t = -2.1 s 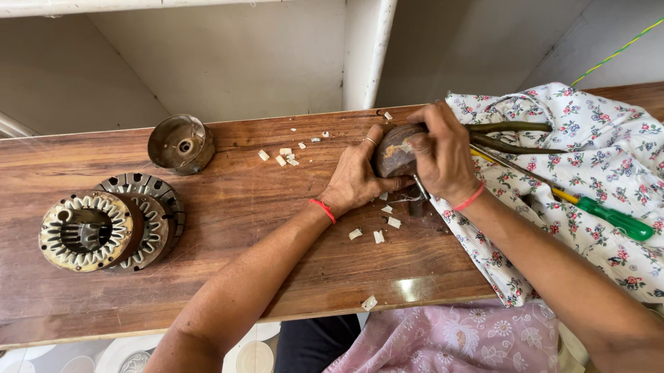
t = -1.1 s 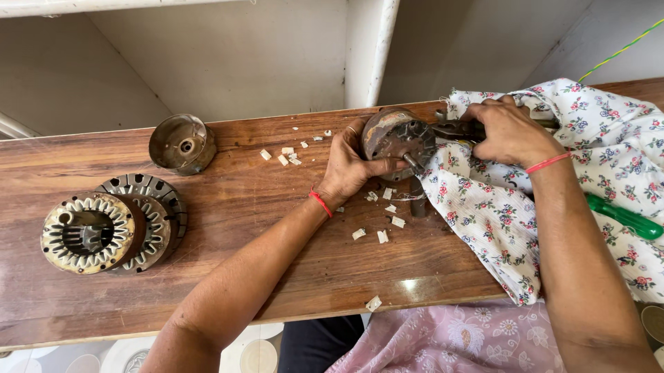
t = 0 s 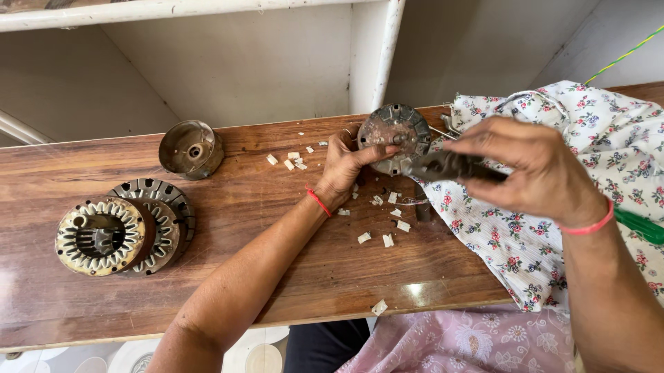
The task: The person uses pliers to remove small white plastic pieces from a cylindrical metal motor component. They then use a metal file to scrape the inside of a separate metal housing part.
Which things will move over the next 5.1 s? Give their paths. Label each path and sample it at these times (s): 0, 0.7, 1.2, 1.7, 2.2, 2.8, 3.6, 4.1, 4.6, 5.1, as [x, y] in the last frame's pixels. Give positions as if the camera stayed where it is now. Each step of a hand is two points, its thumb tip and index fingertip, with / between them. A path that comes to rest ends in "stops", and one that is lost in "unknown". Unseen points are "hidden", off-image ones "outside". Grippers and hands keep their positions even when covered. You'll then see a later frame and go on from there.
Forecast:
rusty cylindrical motor with shaft: [394, 141] [399, 150] [399, 146] [393, 144] [395, 145] [402, 150] [405, 160] [404, 147] [395, 145] [396, 145]
pliers with olive handles: [460, 167] [439, 153] [438, 140] [476, 152] [465, 163] [491, 116] [460, 143] [445, 175] [434, 159] [486, 123]
left hand: [391, 153]/[387, 134] [391, 160]/[361, 146] [387, 156]/[364, 144] [385, 150]/[379, 151] [384, 148]/[364, 146] [390, 160]/[391, 157] [390, 163]/[396, 159] [384, 157]/[365, 154] [391, 162]/[369, 142] [389, 160]/[373, 145]
right hand: [461, 182]/[449, 155] [439, 171]/[436, 139] [439, 158]/[435, 126] [456, 155]/[465, 128] [461, 184]/[474, 154] [507, 170]/[515, 108] [494, 183]/[481, 132] [477, 198]/[461, 159] [458, 199]/[465, 165] [482, 171]/[504, 144]

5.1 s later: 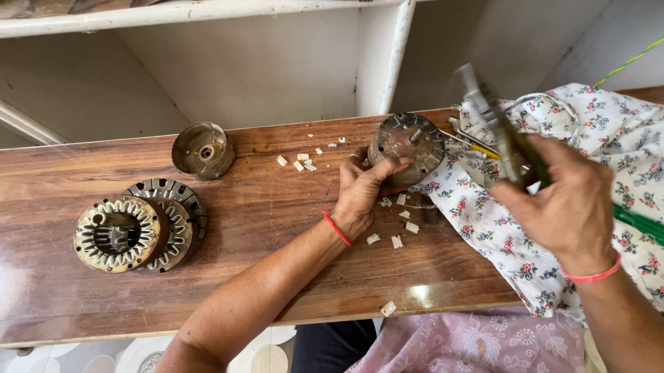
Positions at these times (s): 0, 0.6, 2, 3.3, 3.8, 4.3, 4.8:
rusty cylindrical motor with shaft: [408, 148] [399, 149] [405, 145] [405, 148] [418, 153] [427, 152] [413, 149]
pliers with olive handles: [500, 126] [452, 157] [441, 183] [469, 152] [496, 143] [509, 148] [509, 148]
left hand: [401, 164]/[385, 148] [393, 156]/[380, 142] [396, 157]/[383, 142] [395, 166]/[371, 139] [396, 190]/[415, 131] [398, 162]/[431, 137] [398, 159]/[392, 133]
right hand: [496, 175]/[519, 148] [472, 203]/[482, 161] [467, 223]/[469, 185] [481, 203]/[499, 155] [507, 177]/[522, 143] [448, 119]/[422, 125] [441, 130]/[422, 124]

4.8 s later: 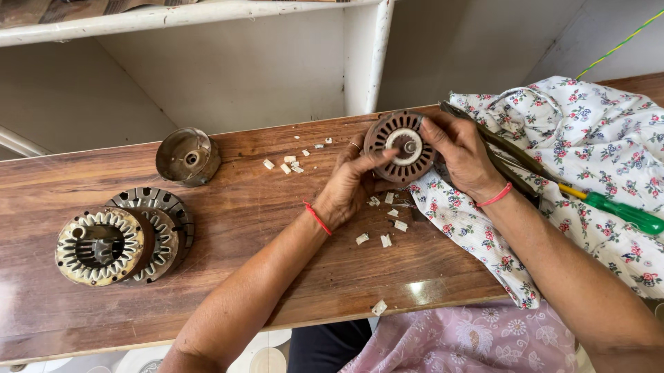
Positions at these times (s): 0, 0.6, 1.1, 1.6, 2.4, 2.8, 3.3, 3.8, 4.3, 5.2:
pliers with olive handles: [492, 148] [487, 144] [490, 110] [482, 116] [419, 176] [421, 187] [425, 162] [451, 146] [475, 142] [453, 200]
left hand: [386, 159]/[380, 133] [385, 154]/[380, 131] [389, 157]/[384, 133] [389, 161]/[383, 143] [387, 157]/[385, 146] [384, 157]/[364, 149] [389, 161]/[377, 137] [387, 156]/[379, 135] [384, 155]/[383, 140] [365, 147]/[382, 144]
right hand: [427, 129]/[409, 123] [493, 185]/[504, 145] [510, 176]/[540, 130] [492, 186]/[512, 130] [451, 226]/[455, 174] [454, 228]/[460, 182] [455, 216]/[458, 175] [472, 211]/[487, 163] [488, 194]/[511, 145] [518, 215]/[495, 163]

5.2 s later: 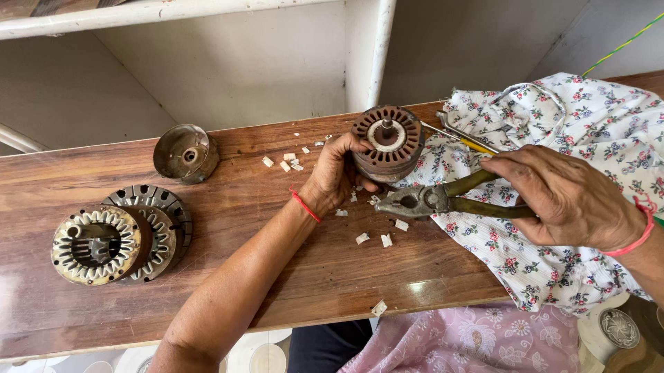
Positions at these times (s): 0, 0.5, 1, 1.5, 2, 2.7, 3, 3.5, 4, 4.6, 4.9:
rusty cylindrical motor with shaft: [387, 143] [397, 147] [408, 169] [415, 175] [408, 149] [388, 135] [391, 136] [394, 134] [394, 136] [379, 126] [378, 119]
pliers with olive handles: [453, 197] [455, 165] [475, 97] [496, 81] [491, 123] [525, 166] stops
left hand: [364, 143]/[381, 140] [372, 147]/[385, 147] [380, 161]/[390, 161] [389, 166]/[397, 169] [388, 160]/[384, 132] [385, 157]/[377, 126] [385, 157]/[383, 126] [386, 157]/[385, 126] [382, 158]/[383, 124] [334, 119]/[378, 119] [313, 104]/[390, 111]
right hand: [520, 213]/[497, 159] [520, 166]/[504, 132] [534, 104]/[531, 64] [520, 88]/[534, 57] [534, 161]/[549, 128] [396, 135]/[394, 121] [404, 132]/[410, 124] [389, 137]/[398, 123] [387, 139]/[418, 129] [412, 146]/[389, 128] [403, 137]/[386, 123]

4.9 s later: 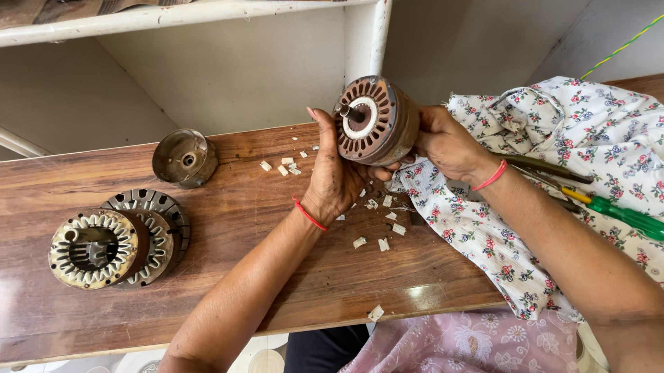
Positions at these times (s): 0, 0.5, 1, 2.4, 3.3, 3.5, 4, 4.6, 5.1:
rusty cylindrical motor with shaft: [377, 121] [384, 135] [393, 146] [383, 144] [388, 149] [383, 152] [375, 150] [370, 145] [369, 143]
pliers with olive handles: [519, 168] [519, 168] [519, 168] [514, 117] [483, 132] [477, 116] [430, 152] [482, 129] [478, 140]
left hand: [313, 106]/[389, 113] [334, 109]/[375, 112] [347, 112]/[376, 116] [337, 114]/[378, 114] [341, 107]/[384, 112] [338, 114]/[383, 118] [339, 110]/[390, 114] [333, 110]/[379, 114] [333, 109]/[375, 112]
right hand: [402, 139]/[385, 125] [407, 137]/[390, 126] [416, 151]/[410, 155] [509, 161]/[536, 129] [469, 167]/[494, 150] [455, 152]/[480, 131] [426, 191]/[451, 164] [463, 168]/[492, 151] [465, 170]/[491, 151]

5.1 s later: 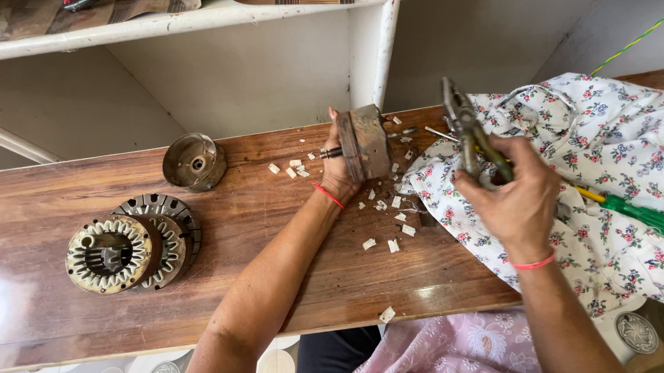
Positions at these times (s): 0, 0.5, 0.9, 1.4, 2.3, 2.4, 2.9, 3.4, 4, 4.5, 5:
rusty cylindrical motor with shaft: [363, 144] [380, 148] [396, 140] [402, 133] [394, 145] [395, 147] [398, 142] [398, 149] [407, 148] stops
pliers with olive handles: [472, 138] [498, 159] stops
left hand: [325, 112]/[368, 113] [340, 115]/[376, 110] [341, 114]/[378, 120] [396, 171]/[390, 101] [389, 180]/[388, 110] [390, 178]/[390, 112] [397, 181]/[387, 109] [392, 171]/[388, 115] [401, 185]/[394, 111] stops
right hand: [460, 168]/[486, 149] [385, 201]/[385, 90] [391, 184]/[395, 107] [395, 180]/[403, 106] [389, 192]/[400, 109] [387, 192]/[399, 111] [394, 194]/[397, 111] [397, 191]/[396, 111] [399, 194]/[407, 112] [401, 201]/[405, 108] [400, 192]/[409, 110]

